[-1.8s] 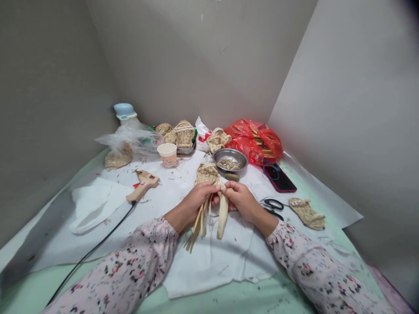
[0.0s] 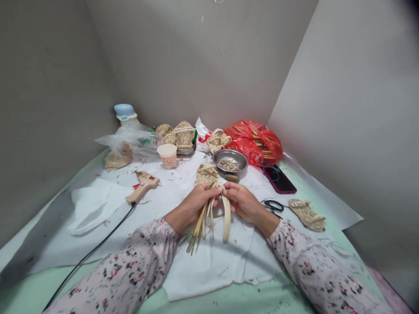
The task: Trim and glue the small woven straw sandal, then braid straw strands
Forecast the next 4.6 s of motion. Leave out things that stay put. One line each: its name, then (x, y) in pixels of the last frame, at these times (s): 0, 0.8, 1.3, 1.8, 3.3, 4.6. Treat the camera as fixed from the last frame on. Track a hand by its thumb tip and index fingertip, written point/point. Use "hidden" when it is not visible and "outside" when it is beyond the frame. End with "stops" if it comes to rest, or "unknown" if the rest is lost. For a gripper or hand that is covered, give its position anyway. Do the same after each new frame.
left hand: (224, 188)/(220, 193) (225, 191)/(221, 199) (224, 190)/(219, 199) (226, 192)/(220, 202) (219, 188)/(220, 191) (221, 188)/(221, 193)

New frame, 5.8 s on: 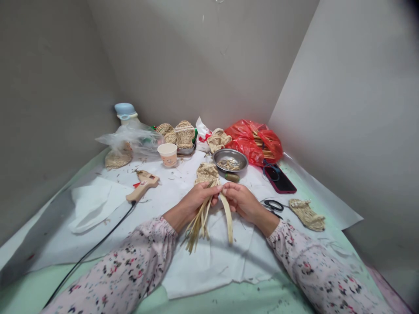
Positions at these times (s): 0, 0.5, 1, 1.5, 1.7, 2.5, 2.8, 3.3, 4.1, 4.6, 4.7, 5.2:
left hand: (223, 187)/(218, 194) (226, 189)/(220, 199) (226, 191)/(219, 203) (225, 191)/(222, 197) (223, 190)/(222, 192) (222, 186)/(221, 189) (221, 185)/(220, 189) (221, 185)/(222, 189) (221, 185)/(221, 190) (219, 188)/(220, 193) (220, 190)/(219, 192) (227, 189)/(222, 196)
right hand: (221, 191)/(221, 194) (223, 195)/(221, 197) (222, 196)/(224, 198) (224, 194)/(225, 196) (224, 195)/(224, 195) (222, 188)/(223, 190) (221, 188)/(221, 190) (221, 186)/(223, 189) (225, 182)/(226, 187) (224, 191)/(222, 193) stops

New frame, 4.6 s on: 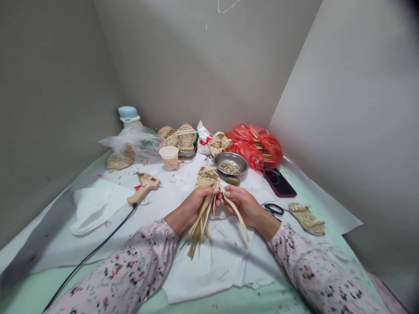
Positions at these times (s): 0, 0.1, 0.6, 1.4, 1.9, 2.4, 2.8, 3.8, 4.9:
left hand: (220, 192)/(220, 196) (221, 194)/(220, 196) (228, 192)/(223, 199) (227, 194)/(223, 203) (230, 202)/(227, 204) (228, 194)/(227, 198) (228, 194)/(225, 199) (228, 195)/(219, 206) (224, 193)/(224, 195)

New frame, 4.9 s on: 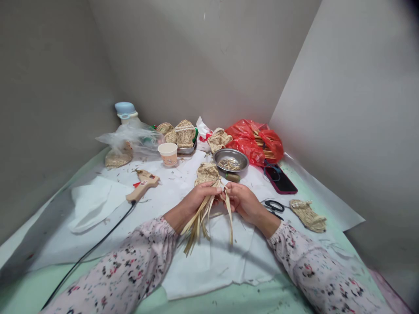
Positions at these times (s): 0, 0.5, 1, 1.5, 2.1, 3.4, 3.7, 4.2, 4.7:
bundle of straw strands: (210, 201) (209, 199) (208, 199) (210, 202) (213, 204) (218, 210) (216, 208) (212, 204) (212, 204)
left hand: (223, 190)/(223, 192) (222, 187)/(221, 189) (222, 185)/(221, 187) (226, 188)/(226, 192) (229, 197)/(233, 202) (229, 215)/(234, 217) (227, 192)/(228, 198) (224, 190)/(220, 194) (227, 191)/(221, 196)
right hand: (225, 192)/(225, 195) (223, 190)/(224, 191) (221, 194)/(222, 191) (224, 188)/(223, 190) (226, 183)/(226, 188) (227, 183)/(228, 187) (224, 185)/(228, 188) (226, 194)/(224, 185) (225, 195)/(225, 186)

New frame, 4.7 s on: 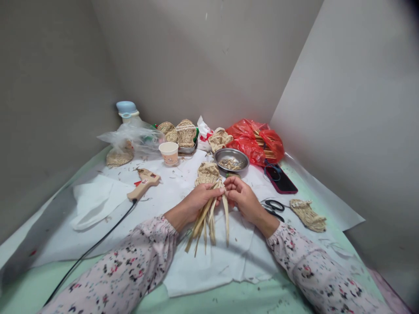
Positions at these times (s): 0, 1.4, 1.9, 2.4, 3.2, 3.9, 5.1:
bundle of straw strands: (213, 203) (212, 205) (213, 206) (216, 203) (228, 188) (220, 202) (211, 205)
left hand: (227, 190)/(221, 195) (226, 193)/(224, 194) (230, 197)/(227, 202) (233, 203)/(231, 204) (234, 211)/(228, 213) (220, 178)/(227, 185) (224, 190)/(222, 194)
right hand: (225, 195)/(225, 185) (223, 188)/(224, 191) (222, 186)/(222, 189) (227, 180)/(227, 184) unknown

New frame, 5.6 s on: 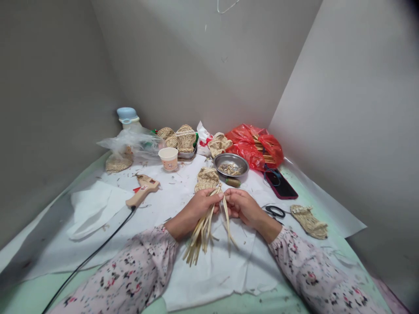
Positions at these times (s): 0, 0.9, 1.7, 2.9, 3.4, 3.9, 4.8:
bundle of straw strands: (211, 212) (211, 213) (212, 211) (212, 213) (213, 213) (216, 214) (223, 207)
left hand: (227, 195)/(223, 202) (227, 199)/(221, 204) (224, 199)/(221, 199) (230, 205)/(229, 205) (232, 208)/(229, 207) (234, 216)/(230, 211) (235, 224)/(229, 217)
right hand: (224, 200)/(224, 202) (224, 200)/(224, 202) (225, 200)/(225, 202) (224, 192)/(225, 196) (224, 191)/(223, 193) (226, 189)/(225, 191) (236, 180)/(233, 185)

